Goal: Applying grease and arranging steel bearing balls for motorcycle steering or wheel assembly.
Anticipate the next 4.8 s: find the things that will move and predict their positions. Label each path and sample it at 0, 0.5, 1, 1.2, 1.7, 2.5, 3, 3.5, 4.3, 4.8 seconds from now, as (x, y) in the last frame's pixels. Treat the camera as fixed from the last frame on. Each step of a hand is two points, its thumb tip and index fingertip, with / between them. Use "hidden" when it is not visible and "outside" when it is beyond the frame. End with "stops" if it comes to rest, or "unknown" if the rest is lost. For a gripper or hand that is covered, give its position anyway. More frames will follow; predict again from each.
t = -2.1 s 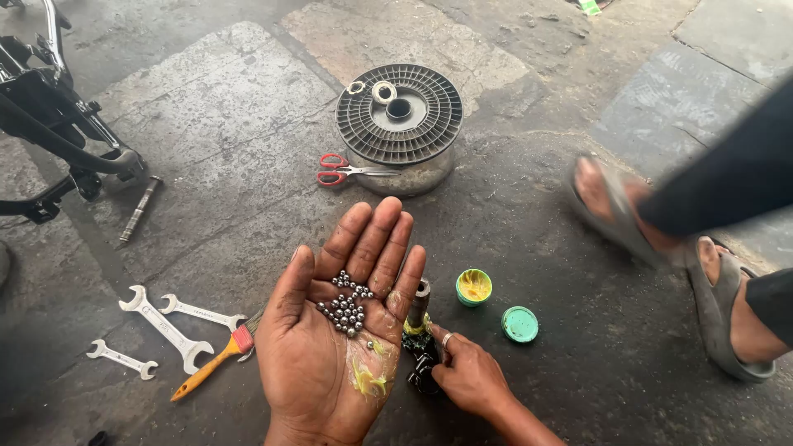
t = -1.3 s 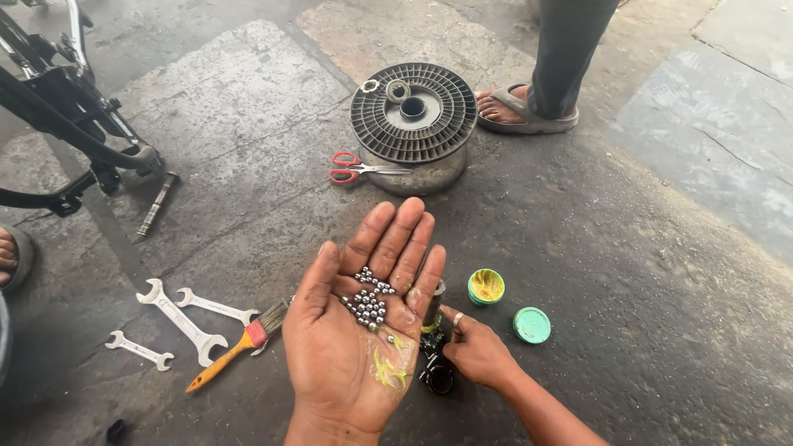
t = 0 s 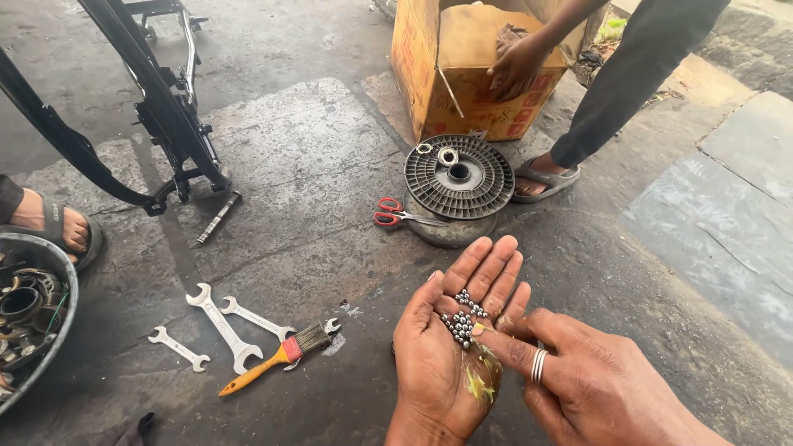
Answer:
bunch of steel bearing balls: (462, 321) (458, 323) (458, 324) (452, 324) (437, 318) (416, 317) (432, 315) (434, 317) (441, 316) (442, 316)
left hand: (437, 276)/(487, 241) (427, 278)/(480, 244) (429, 277)/(478, 247) (422, 282)/(469, 251) (411, 279)/(446, 248) (390, 271)/(430, 248) (404, 269)/(446, 245) (405, 270)/(450, 246) (409, 267)/(456, 242) (410, 267)/(456, 241)
right hand: (540, 387)/(482, 335) (553, 384)/(498, 344) (541, 390)/(488, 351) (540, 393)/(489, 357) (511, 426)/(490, 377) (466, 391)/(479, 366) (458, 401)/(486, 365) (466, 409)/(484, 360) (466, 407)/(479, 361) (475, 391)/(484, 353)

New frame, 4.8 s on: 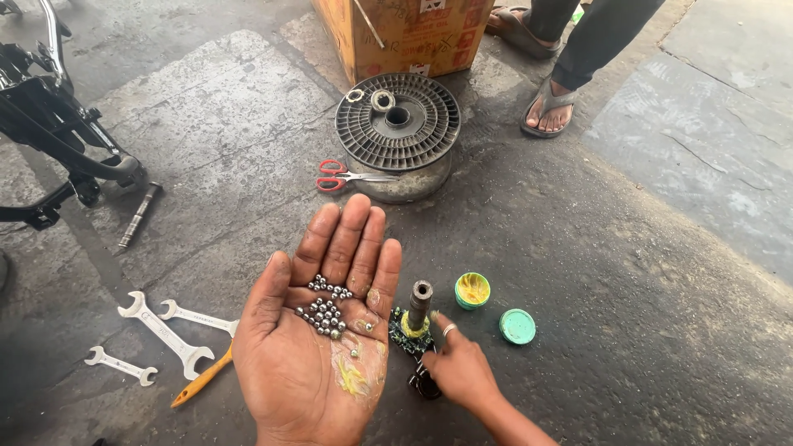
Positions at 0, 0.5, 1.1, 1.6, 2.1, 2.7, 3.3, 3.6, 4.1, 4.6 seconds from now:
bunch of steel bearing balls: (326, 310) (330, 310) (331, 313) (334, 312) (327, 311) (336, 310) (361, 305) stops
steering stem with black yoke: (415, 331) (415, 331) (415, 331) (415, 331) (421, 343) (392, 350) stops
left hand: (277, 256)/(332, 212) (280, 255)/(337, 214) (282, 259)/(336, 216) (286, 258)/(342, 213) (279, 258)/(333, 214) (290, 259)/(342, 213) (311, 251)/(375, 193) stops
right hand: (429, 357)/(438, 313) (434, 360)/(439, 316) (422, 373)/(435, 331) (430, 363)/(437, 331) (413, 255)/(404, 241) (500, 296)/(494, 254) (461, 378)/(398, 326) (497, 362)/(433, 333) (498, 371)/(449, 335) (476, 361)/(425, 331)

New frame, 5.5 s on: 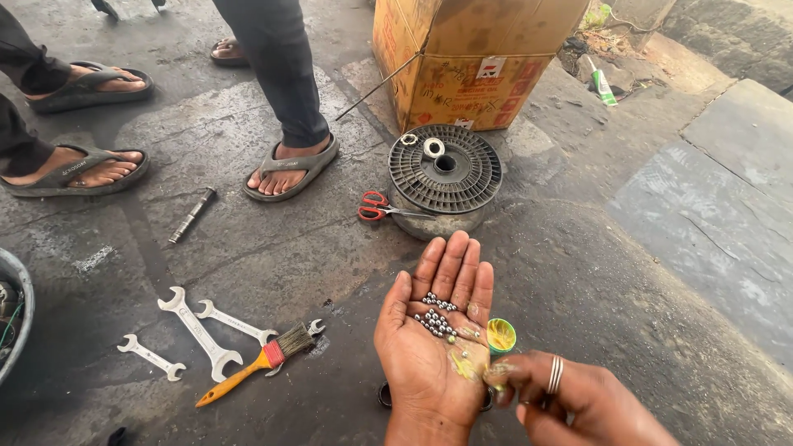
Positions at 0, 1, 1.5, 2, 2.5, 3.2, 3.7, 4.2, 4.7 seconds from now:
bunch of steel bearing balls: (436, 317) (438, 323) (441, 321) (444, 320) (445, 318) (445, 323) (446, 321) (439, 324) (456, 325)
left hand: (403, 276)/(440, 242) (406, 272)/(451, 246) (407, 270)/(454, 243) (410, 270)/(455, 243) (409, 270)/(457, 243) (412, 273)/(461, 247) (403, 271)/(457, 238) (399, 273)/(454, 234) (415, 273)/(472, 234)
right hand: (533, 404)/(499, 370) (450, 394)/(459, 344) (454, 393)/(461, 351) (459, 396)/(466, 348) (473, 398)/(470, 367) (526, 355)/(519, 340) (508, 419)/(488, 403) unknown

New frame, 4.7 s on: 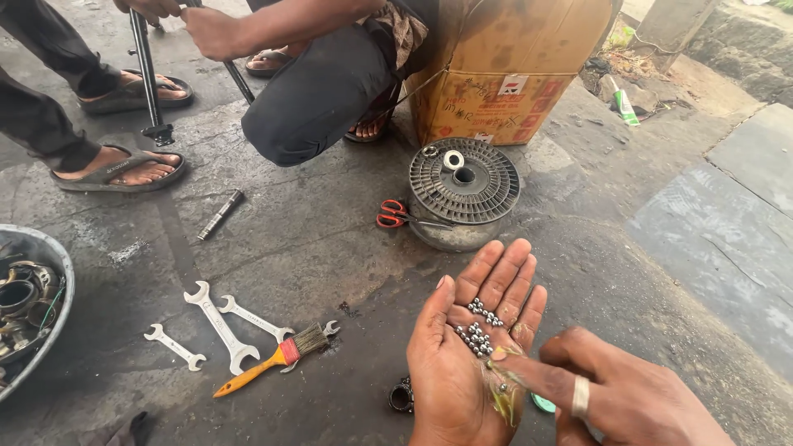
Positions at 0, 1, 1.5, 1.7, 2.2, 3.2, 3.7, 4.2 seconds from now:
bunch of steel bearing balls: (478, 331) (447, 314) (450, 320) (454, 315) (456, 316) (466, 319) (475, 321) (480, 327)
left hand: (442, 279)/(497, 246) (412, 269)/(455, 236) (417, 270)/(465, 239) (420, 267)/(468, 236) (424, 265)/(471, 234) (434, 270)/(483, 241) (442, 271)/(491, 242) (447, 275)/(497, 248)
right hand: (586, 412)/(510, 365) (525, 443)/(505, 403) (474, 381)/(466, 368) (475, 383)/(470, 364) (487, 378)/(476, 362) (474, 399)/(478, 365) (474, 397)/(477, 362) (468, 398)/(475, 353)

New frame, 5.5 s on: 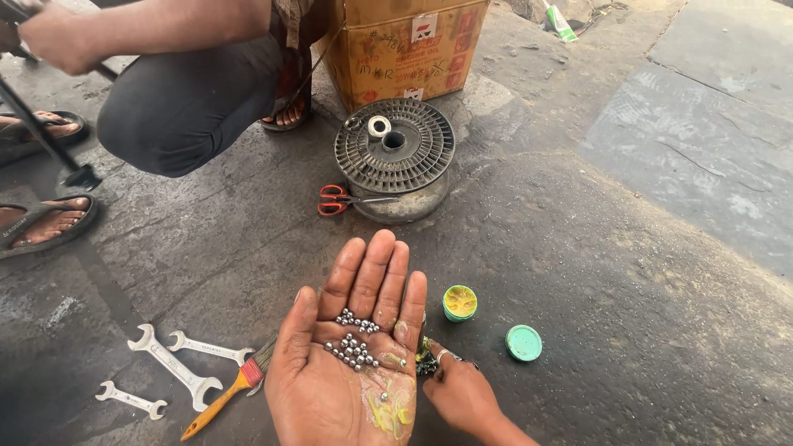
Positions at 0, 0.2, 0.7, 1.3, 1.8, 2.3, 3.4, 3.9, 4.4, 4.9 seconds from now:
bunch of steel bearing balls: (353, 343) (354, 341) (356, 342) (367, 334) (400, 326) (386, 325) (381, 335) (403, 326) (376, 325) (380, 327)
steering stem with black yoke: (426, 358) (426, 358) (427, 357) (433, 360) (445, 358) stops
left hand: (301, 292)/(358, 245) (304, 292)/(359, 245) (304, 290)/(361, 239) (313, 278)/(377, 235) (361, 276)/(411, 235) (333, 275)/(383, 219) (326, 285)/(382, 227) (352, 278)/(406, 229) (322, 277)/(382, 216) (320, 276)/(379, 220)
right hand: (430, 384)/(434, 344) (430, 388)/(439, 349) (410, 293)/(403, 276) (407, 313)/(397, 286) (508, 337)/(479, 293) (528, 347)/(496, 311) (480, 377)/(440, 326) (510, 335)/(473, 278) (483, 343)/(391, 334) (471, 347)/(413, 341)

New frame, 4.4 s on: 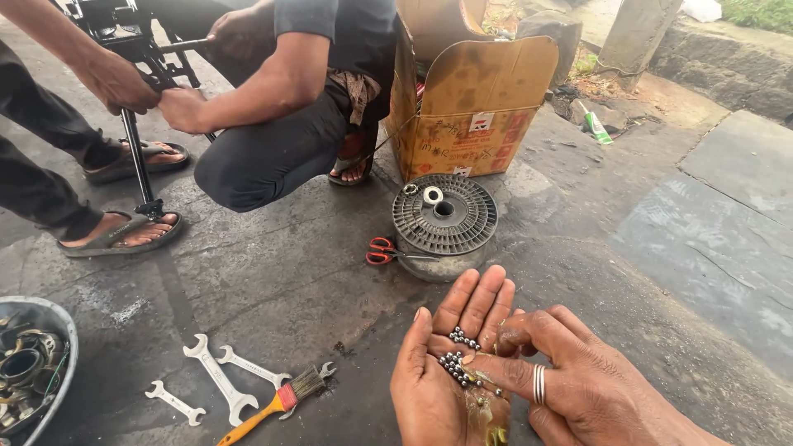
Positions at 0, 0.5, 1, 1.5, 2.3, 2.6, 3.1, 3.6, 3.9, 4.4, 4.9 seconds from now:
bunch of steel bearing balls: (458, 359) (461, 362) (436, 353) (431, 351) (414, 354) (408, 355) (394, 371) (437, 375) (439, 375) (436, 374) (430, 373)
left hand: (419, 313)/(471, 272) (417, 312)/(467, 274) (392, 309)/(437, 269) (384, 306)/(432, 261) (368, 316)/(404, 277) (362, 316)/(398, 280) (358, 321)/(396, 292) (393, 321)/(442, 299) (395, 320)/(445, 297) (389, 317)/(440, 293) (385, 317)/(435, 293)
right hand: (544, 394)/(469, 370) (539, 391)/(493, 377) (495, 424)/(465, 403) (498, 424)/(477, 400) (455, 424)/(438, 401) (493, 421)/(465, 388) outside/(511, 412) outside/(474, 406) outside/(478, 405) outside/(477, 406) outside/(476, 414)

